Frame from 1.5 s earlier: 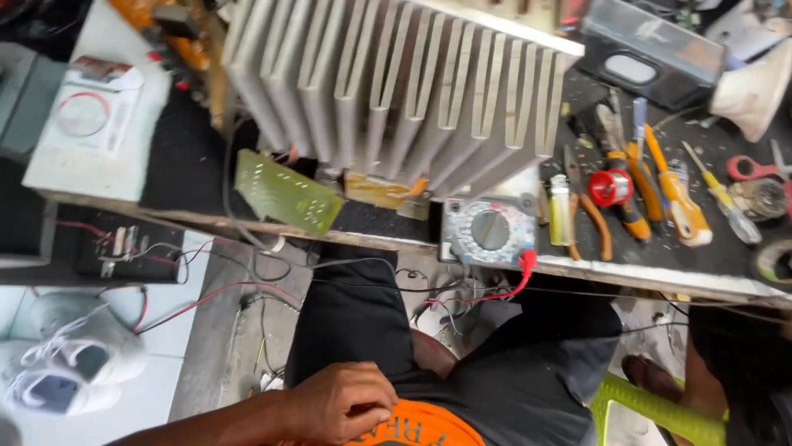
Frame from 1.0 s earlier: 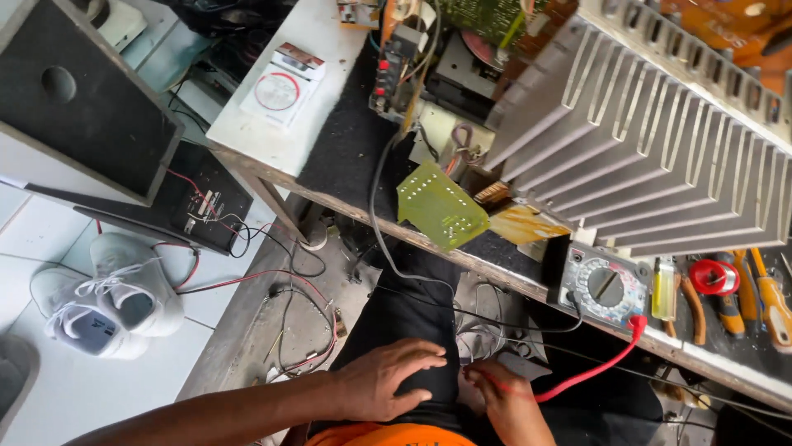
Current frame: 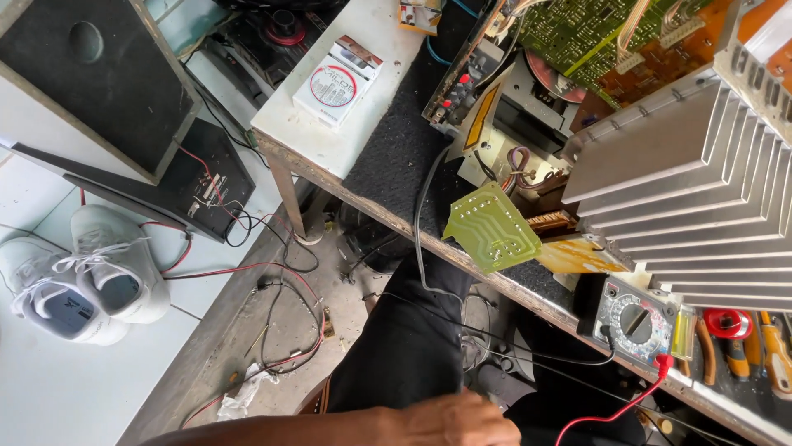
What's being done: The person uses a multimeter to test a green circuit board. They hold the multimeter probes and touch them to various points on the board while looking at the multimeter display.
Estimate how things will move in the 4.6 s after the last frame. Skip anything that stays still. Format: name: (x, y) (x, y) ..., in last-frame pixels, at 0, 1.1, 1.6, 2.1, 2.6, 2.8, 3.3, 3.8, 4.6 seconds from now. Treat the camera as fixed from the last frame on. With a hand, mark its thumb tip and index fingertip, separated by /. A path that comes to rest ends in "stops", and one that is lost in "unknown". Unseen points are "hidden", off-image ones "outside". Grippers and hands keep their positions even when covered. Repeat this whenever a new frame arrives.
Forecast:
black multimeter probe: hidden hidden hidden (309, 330) (294, 263) (351, 232) (440, 180) (447, 180) (446, 188)
red multimeter probe: hidden (481, 418) (482, 420) (479, 422) (485, 422) (482, 426) (489, 417) (486, 408) (504, 380)
left hand: outside/(503, 438) (383, 304)/(398, 291) (347, 321)/(349, 323) (314, 327)/(319, 319) (297, 273)/(303, 259) (354, 246)/(362, 222) (434, 185)/(453, 177) (442, 181)/(460, 176) (442, 186)/(456, 188)
right hand: (464, 404)/(462, 390) (468, 410)/(463, 405) (471, 414)/(465, 405) (470, 415)/(464, 401) (476, 418)/(470, 407) (475, 421)/(463, 411) (480, 420)/(467, 405) (476, 422)/(464, 402) (494, 391)/(500, 369)

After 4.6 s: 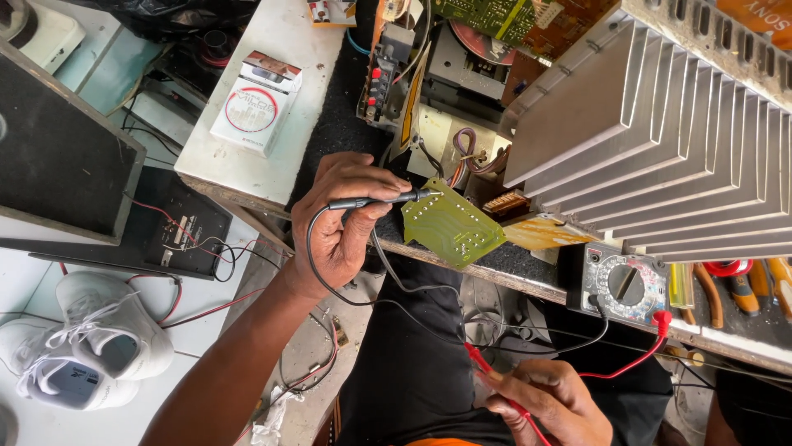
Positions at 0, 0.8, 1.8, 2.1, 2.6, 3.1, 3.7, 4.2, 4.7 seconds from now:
black multimeter probe: (381, 199) (379, 202) (380, 203) (381, 205) (384, 207) (378, 202) (376, 204) (371, 206) (412, 361)
red multimeter probe: (495, 380) (465, 320) (422, 282) (427, 279) (425, 275) (426, 266) (428, 304) (429, 359) hidden
left hand: (374, 199)/(392, 197) (371, 201)/(391, 199) (377, 204)/(391, 198) (377, 204)/(393, 200) (382, 207)/(396, 202) (373, 199)/(388, 200) (369, 204)/(383, 205) (365, 210)/(383, 203) (418, 368)/(432, 357)
right hand: (488, 393)/(488, 370) (459, 352)/(466, 330) (415, 303)/(421, 295) (423, 300)/(429, 284) (421, 296)/(425, 283) (419, 294)/(425, 272) (423, 338)/(430, 320) (428, 382)/(428, 361) (465, 368)/(456, 349)

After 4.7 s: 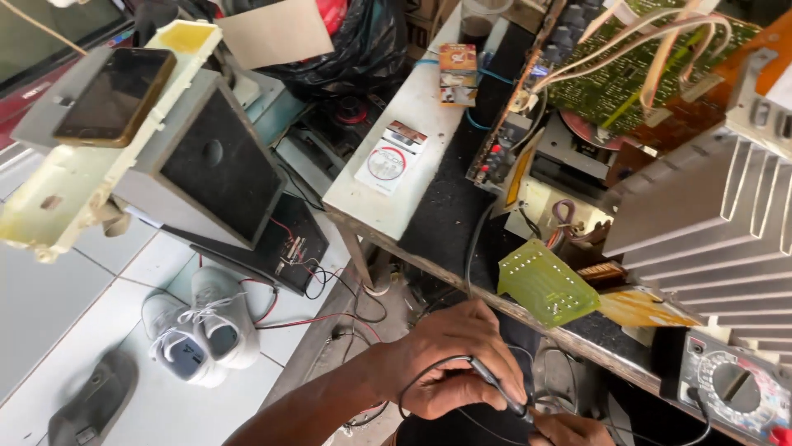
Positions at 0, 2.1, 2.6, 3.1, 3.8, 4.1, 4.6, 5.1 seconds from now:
black multimeter probe: (499, 387) (489, 224) (494, 229) (491, 230) (490, 232) (491, 234) stops
red multimeter probe: hidden hidden hidden outside outside (556, 434) (526, 353) (522, 341)
left hand: (503, 395)/(518, 387) (485, 221)/(505, 225) (492, 225)/(507, 228) (487, 228)/(504, 228) (489, 231)/(505, 232) (490, 233)/(505, 233) stops

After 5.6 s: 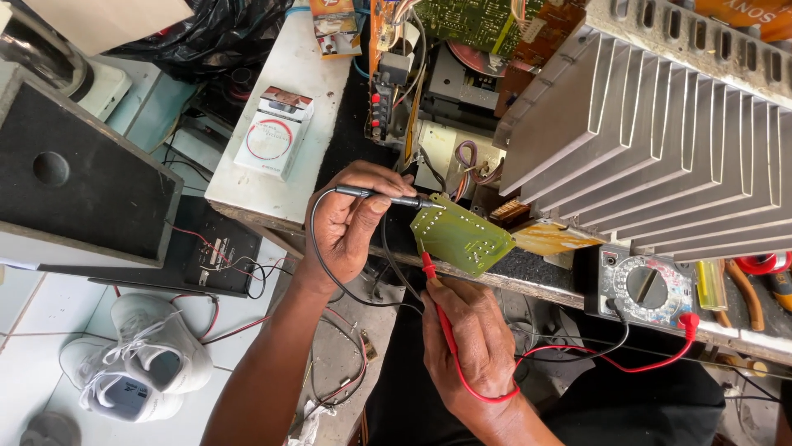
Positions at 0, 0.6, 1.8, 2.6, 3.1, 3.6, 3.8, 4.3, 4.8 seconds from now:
black multimeter probe: (386, 197) (384, 197) (384, 198) (426, 244) (442, 250) (445, 245) (447, 243) (446, 245) (426, 240)
left hand: (380, 197)/(398, 195) (379, 196)/(397, 195) (379, 199)/(396, 196) (436, 250)/(446, 235) (455, 253)/(463, 242) (457, 247)/(464, 237) (456, 247)/(464, 239) (458, 247)/(464, 239) (435, 242)/(443, 232)
right hand: (424, 300)/(429, 287) (421, 290)/(424, 273) (420, 288)/(424, 269) (423, 289)/(428, 268) (426, 294)/(427, 275) (425, 292)/(427, 273) (428, 293)/(427, 271) (429, 291)/(429, 273) (424, 302)/(428, 282)

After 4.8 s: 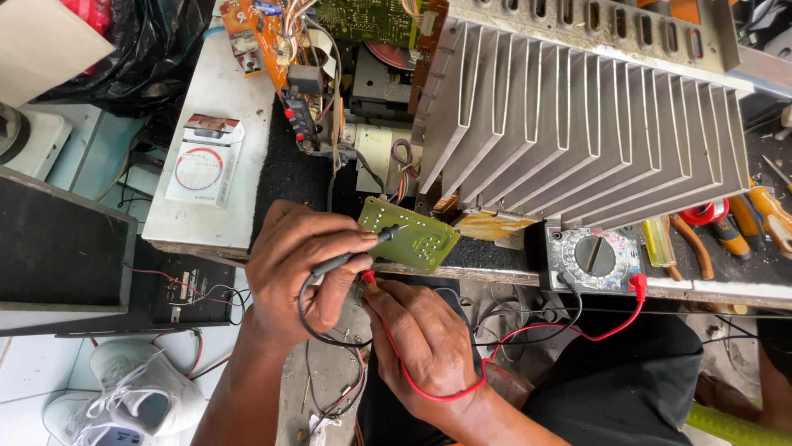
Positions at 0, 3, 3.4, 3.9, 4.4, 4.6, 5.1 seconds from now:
black multimeter probe: (355, 250) (305, 215) (297, 209) stops
red multimeter probe: (376, 295) outside (366, 435) (375, 426) (372, 427) (371, 427) (383, 391)
left hand: (364, 251)/(371, 239) (298, 211)/(318, 209) (287, 208)/(310, 202) (288, 206)/(308, 202) (287, 206)/(311, 201) stops
right hand: (369, 311)/(368, 291) outside/(388, 442) (341, 445)/(353, 444) (355, 443)/(360, 430) (348, 438)/(357, 433) (350, 440)/(355, 434) (380, 404)/(372, 393)

